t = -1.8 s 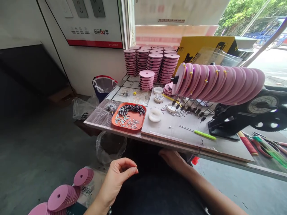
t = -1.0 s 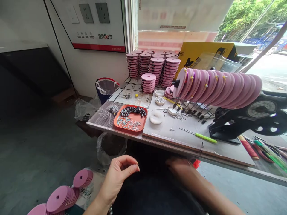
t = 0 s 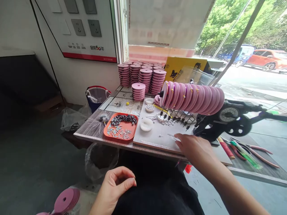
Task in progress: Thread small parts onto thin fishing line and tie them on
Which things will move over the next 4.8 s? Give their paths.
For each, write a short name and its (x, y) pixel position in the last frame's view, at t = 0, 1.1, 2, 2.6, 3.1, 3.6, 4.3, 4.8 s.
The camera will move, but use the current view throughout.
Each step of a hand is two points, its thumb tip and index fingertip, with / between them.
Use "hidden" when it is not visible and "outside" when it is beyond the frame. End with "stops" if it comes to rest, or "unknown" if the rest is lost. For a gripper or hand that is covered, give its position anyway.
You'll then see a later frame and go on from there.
thin clear fishing line: hidden hidden (131, 179) hidden hidden (145, 175) (147, 172) (147, 173)
left hand: (137, 179)/(134, 182) (116, 173)/(114, 175) (130, 180)/(129, 183) (135, 174)/(133, 178) (140, 174)/(139, 172) (144, 175)/(143, 177) (147, 175)/(145, 177) (148, 174)/(145, 178)
right hand: (182, 143)/(179, 144) (130, 179)/(131, 188) (130, 179)/(133, 191) (169, 149)/(166, 152) (164, 138)/(163, 142) (151, 172)/(149, 176) (147, 172)/(145, 174) (148, 172)/(146, 175)

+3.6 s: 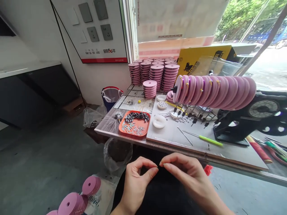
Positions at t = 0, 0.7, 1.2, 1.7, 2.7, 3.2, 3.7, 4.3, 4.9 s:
left hand: (158, 167)/(157, 169) (161, 167)/(159, 169) (162, 166)/(159, 170) (161, 168)/(159, 171) (163, 168)/(161, 174) (164, 168)/(162, 172) stops

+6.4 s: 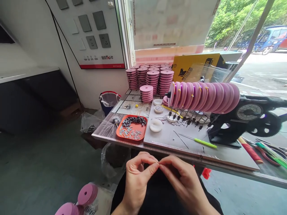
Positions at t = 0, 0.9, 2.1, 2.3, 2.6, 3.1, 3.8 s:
left hand: (160, 163)/(158, 166) (158, 166)/(158, 169) (156, 166)/(160, 170) stops

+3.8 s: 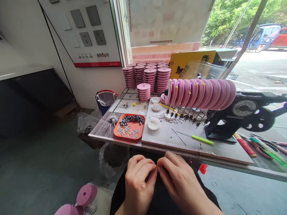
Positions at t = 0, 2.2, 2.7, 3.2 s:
right hand: (161, 165)/(159, 173) (167, 130)/(166, 131) unknown

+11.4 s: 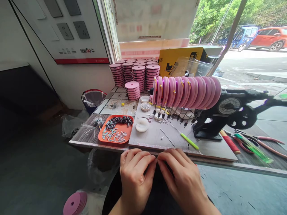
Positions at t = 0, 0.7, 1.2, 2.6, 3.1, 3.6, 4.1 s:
thin clear fishing line: (157, 158) (157, 160) (157, 160) hidden (159, 165) (149, 173) (147, 170)
left hand: (153, 159)/(156, 161) (154, 160)/(157, 165) (154, 161)/(157, 165) (163, 165)/(175, 159) (156, 171)/(155, 166) (145, 168)/(144, 182) (144, 170)/(147, 175)
right hand: (164, 158)/(158, 165) (164, 161)/(161, 166) (160, 160)/(159, 164) (162, 166)/(165, 176) (164, 164)/(163, 170) (152, 172)/(152, 180) (148, 172)/(150, 179)

